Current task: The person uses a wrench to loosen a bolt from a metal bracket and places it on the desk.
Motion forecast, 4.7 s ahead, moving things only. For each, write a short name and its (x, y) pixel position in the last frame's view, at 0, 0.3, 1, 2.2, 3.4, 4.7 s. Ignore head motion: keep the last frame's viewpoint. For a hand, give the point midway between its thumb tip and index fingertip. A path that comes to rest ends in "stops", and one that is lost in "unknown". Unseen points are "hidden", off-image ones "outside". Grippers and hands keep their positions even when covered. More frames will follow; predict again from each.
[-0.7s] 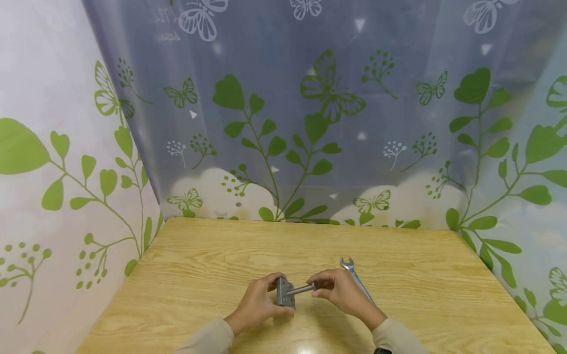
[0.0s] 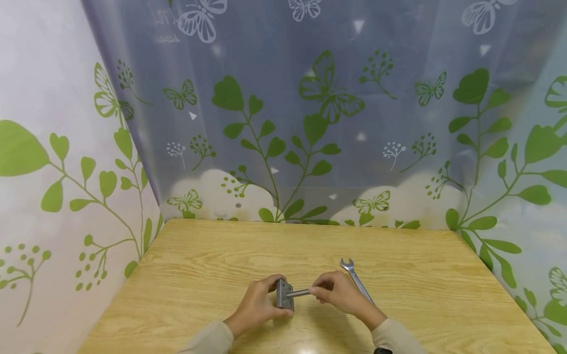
long steel bolt: (301, 292) (302, 292) (301, 291) (303, 293) (329, 284) (327, 285)
left hand: (290, 290) (290, 291) (289, 289) (290, 292) (280, 283) (283, 281)
right hand: (309, 285) (309, 285) (311, 284) (309, 283) (333, 280) (335, 285)

